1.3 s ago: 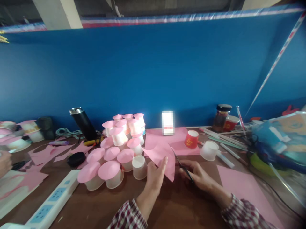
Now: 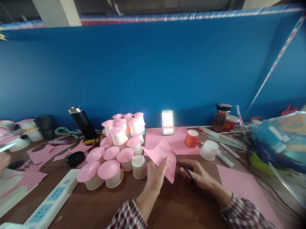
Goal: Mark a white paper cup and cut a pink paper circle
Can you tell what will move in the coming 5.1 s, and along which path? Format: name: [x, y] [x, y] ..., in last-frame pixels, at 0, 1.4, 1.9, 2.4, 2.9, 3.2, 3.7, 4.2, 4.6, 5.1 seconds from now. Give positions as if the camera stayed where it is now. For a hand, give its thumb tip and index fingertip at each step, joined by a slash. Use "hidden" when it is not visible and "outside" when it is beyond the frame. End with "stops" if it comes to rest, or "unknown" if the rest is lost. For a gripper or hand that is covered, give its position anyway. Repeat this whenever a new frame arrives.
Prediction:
left hand: [168, 157]/[168, 158] [168, 158]/[168, 167] [167, 157]/[168, 162] [166, 156]/[166, 161] [166, 156]/[166, 160] [166, 156]/[166, 160] [168, 158]/[168, 165] [168, 157]/[167, 165] [167, 157]/[164, 166] [166, 156]/[163, 166]

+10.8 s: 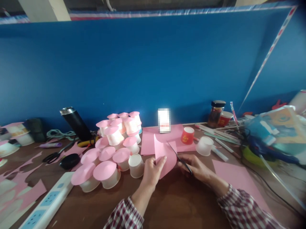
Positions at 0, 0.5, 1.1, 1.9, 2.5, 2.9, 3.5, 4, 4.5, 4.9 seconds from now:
pink paper piece: [165, 155] [165, 154] [176, 168] [172, 160] [171, 159] [170, 160] [171, 157] [164, 143] [161, 144] [162, 145]
black-handled scissors: [179, 160] [181, 157] [185, 154] [190, 152] [187, 151] [186, 152] [186, 150] [183, 152] [176, 159] [177, 158]
left hand: [166, 157]/[159, 167] [166, 157]/[162, 166] [175, 165]/[177, 172] [175, 164]/[176, 165] [176, 163]/[176, 162] [173, 161]/[173, 159] [174, 161]/[172, 160] [169, 148]/[166, 149] [166, 148]/[163, 147] [168, 150]/[166, 149]
right hand: [178, 164]/[172, 162] [178, 161]/[174, 158] [178, 160]/[178, 151] [181, 154]/[186, 147] [179, 155]/[184, 147] [179, 155]/[183, 147] [180, 152]/[181, 145] [179, 153]/[177, 149] [173, 162]/[169, 158] [174, 160]/[170, 157]

